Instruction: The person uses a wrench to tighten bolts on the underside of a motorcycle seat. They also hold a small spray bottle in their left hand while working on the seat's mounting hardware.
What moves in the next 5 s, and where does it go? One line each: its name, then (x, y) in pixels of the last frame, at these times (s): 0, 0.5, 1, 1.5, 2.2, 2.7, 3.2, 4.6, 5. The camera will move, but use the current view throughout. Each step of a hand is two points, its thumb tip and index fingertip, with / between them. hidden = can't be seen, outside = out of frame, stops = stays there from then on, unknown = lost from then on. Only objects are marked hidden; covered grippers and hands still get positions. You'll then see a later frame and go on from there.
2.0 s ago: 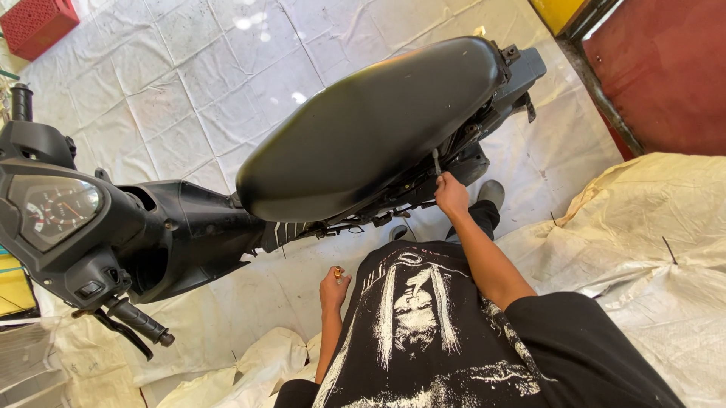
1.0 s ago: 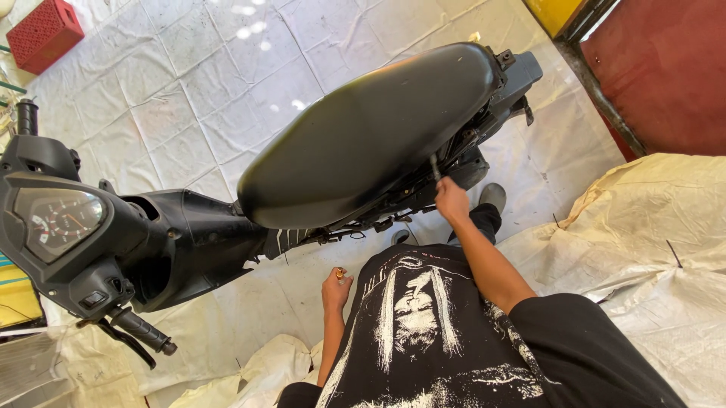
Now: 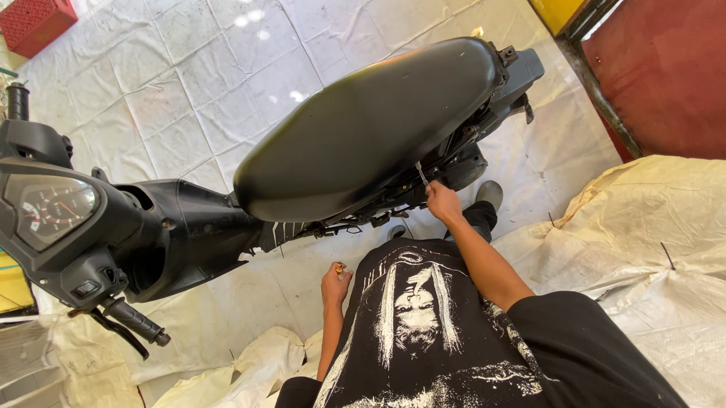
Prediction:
slim grey hand tool (wrench or brush): (423, 177) (439, 164) (446, 161) (433, 176) (436, 178) (411, 183) (420, 182) (412, 185) (416, 169)
small clear spray bottle with orange top: (339, 270) (341, 268) (340, 269) (342, 268) (342, 271) (344, 281) (342, 277) (341, 281) (362, 294)
left hand: (351, 272)/(345, 267) (352, 270)/(345, 265) (351, 271)/(345, 266) (353, 270)/(347, 264) (354, 271)/(347, 265) (355, 281)/(349, 276) (354, 277)/(347, 272) (351, 281)/(345, 276) (372, 288)/(364, 287)
right hand: (431, 189)/(427, 194) (445, 177)/(442, 180) (452, 176)/(451, 181) (441, 189)/(441, 193) (446, 190)/(445, 191) (422, 183)/(425, 185) (431, 182)/(435, 183) (423, 183)/(427, 183) (427, 167)/(430, 163)

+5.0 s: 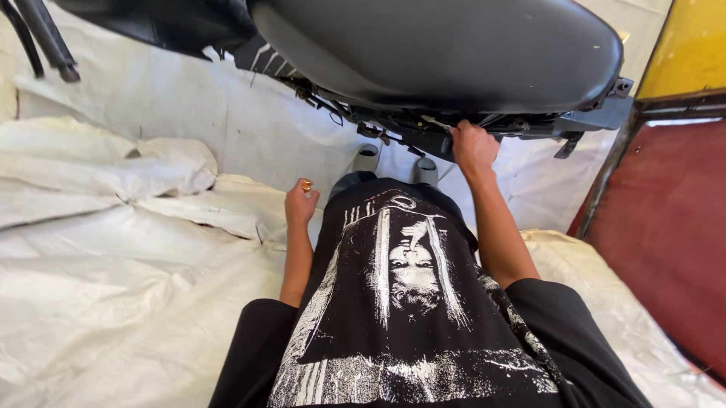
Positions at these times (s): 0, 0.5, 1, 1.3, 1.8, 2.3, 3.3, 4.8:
slim grey hand tool (wrench or brush): (442, 125) (452, 125) (452, 122) (433, 116) (428, 120) (424, 120) (434, 122) (452, 128)
small clear spray bottle with orange top: (306, 189) (314, 214) (350, 242) (358, 244) (360, 241) (363, 247) (364, 252) (369, 248)
left hand: (318, 191)/(312, 185) (326, 211)/(318, 207) (360, 235)/(353, 236) (366, 239)/(359, 240) (367, 237)/(361, 237) (370, 244)/(364, 243) (372, 248)/(366, 247) (380, 245)/(372, 243)
right hand: (454, 132)/(459, 131) (465, 128)/(478, 128) (467, 129)/(480, 129) (447, 123)/(459, 127) (440, 122)/(453, 125) (435, 124)/(448, 128) (446, 125)/(460, 130) (464, 134)/(475, 138)

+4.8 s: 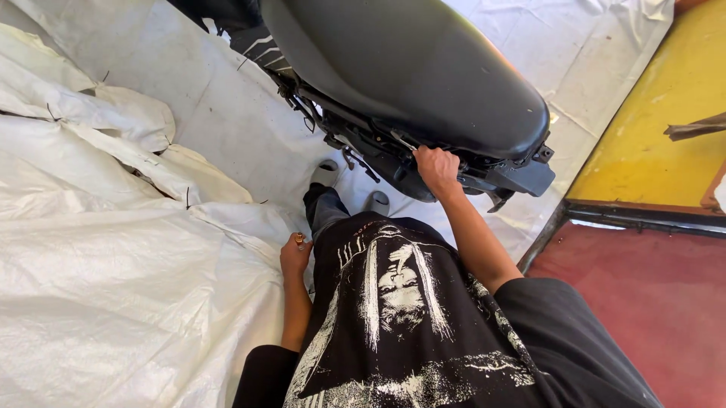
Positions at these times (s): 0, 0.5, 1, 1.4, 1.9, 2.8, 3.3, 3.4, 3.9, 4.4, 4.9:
small clear spray bottle with orange top: (299, 241) (302, 240) (302, 237) (301, 241) (303, 240) (303, 241) (302, 241) (301, 241) (301, 241) (300, 240) (296, 210)
left hand: (312, 241)/(304, 238) (313, 240)/(307, 236) (313, 237)/(307, 234) (312, 241)/(306, 240) (313, 239)/(307, 237) (314, 242)/(307, 238) (312, 242)/(306, 239) (311, 241)/(305, 239) (311, 242)/(305, 239) (311, 241)/(304, 238) (309, 206)/(300, 205)

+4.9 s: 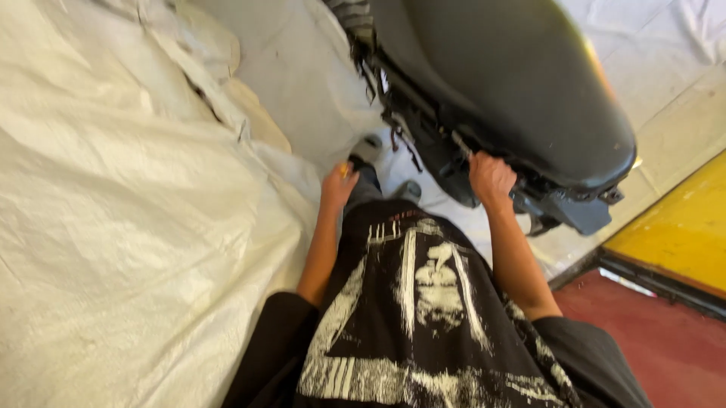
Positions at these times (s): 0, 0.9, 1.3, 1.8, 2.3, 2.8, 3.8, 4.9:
slim grey hand tool (wrench or brush): (464, 147) (462, 133) (456, 123) (446, 119) (437, 111) (437, 120) (433, 111) (430, 112)
small clear spray bottle with orange top: (344, 172) (385, 127) (381, 127) (372, 121) (361, 100) (357, 83) (355, 59) (359, 26)
left hand: (358, 173)/(349, 169) (401, 133)/(397, 121) (400, 130)/(392, 118) (391, 124)/(383, 113) (380, 101)/(371, 93) (376, 87)/(369, 78) (373, 66)/(369, 55) (364, 39)/(364, 4)
right hand: (471, 157)/(482, 168) (468, 145)/(474, 155) (462, 134)/(467, 145) (451, 130)/(457, 140) (442, 118)/(451, 131) (438, 129)/(446, 142) (436, 116)/(445, 130) (427, 122)/(428, 132)

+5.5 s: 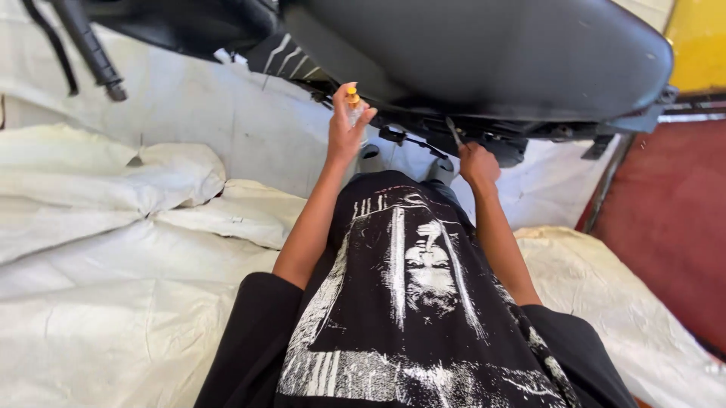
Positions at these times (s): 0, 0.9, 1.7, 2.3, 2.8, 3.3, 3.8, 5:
slim grey hand tool (wrench or brush): (456, 135) (452, 134) (460, 132) (463, 134) (476, 137) (505, 142) (552, 148) (574, 149)
small clear spray bottle with orange top: (354, 110) (359, 133) (353, 137) (369, 138) (409, 154) (431, 161) (450, 175) (474, 175)
left hand: (376, 110)/(353, 85) (380, 136)/(367, 129) (374, 141)/(361, 133) (391, 141)/(377, 132) (432, 152)/(416, 148) (454, 159)/(436, 156) (470, 168)/(454, 166) (494, 170)/(479, 166)
right hand: (462, 148)/(463, 153) (457, 147)/(461, 148) (463, 139)/(467, 144) (471, 146)/(475, 148) (485, 146)/(487, 149) (521, 156)/(517, 162) (564, 155)/(566, 160) (577, 155)/(584, 152)

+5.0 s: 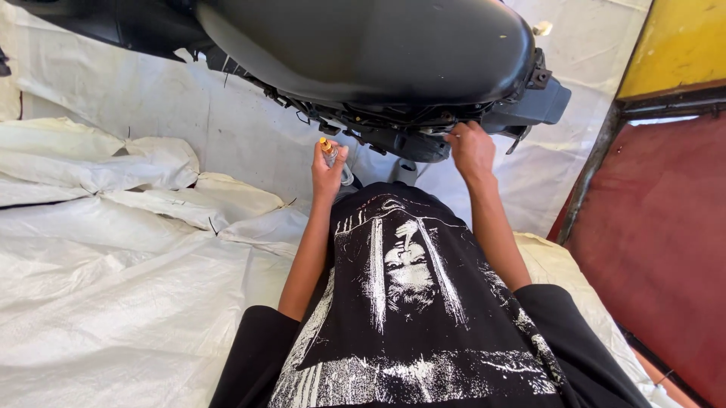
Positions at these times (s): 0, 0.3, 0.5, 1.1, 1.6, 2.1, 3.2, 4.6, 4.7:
slim grey hand tool (wrench or brush): (444, 134) (471, 137) (469, 134) (477, 137) (477, 137) (479, 139) (476, 159) (429, 138) (439, 141)
small clear spray bottle with orange top: (330, 153) (334, 145) (340, 139) (350, 132) (352, 134) (359, 130) (411, 134) (377, 50) (377, 48)
left hand: (348, 148)/(338, 146) (353, 141)/(342, 137) (360, 136)/(350, 132) (371, 132)/(359, 126) (374, 134)/(363, 127) (379, 133)/(364, 113) (406, 137)/(429, 118) (402, 67)/(397, 59) (405, 68)/(404, 54)
right hand: (447, 139)/(454, 136) (478, 144)/(489, 143) (473, 140)/(483, 140) (479, 142)/(487, 142) (479, 144)/(485, 146) (480, 143)/(490, 146) (487, 172)/(486, 174) (431, 155)/(428, 161) (439, 159)/(434, 166)

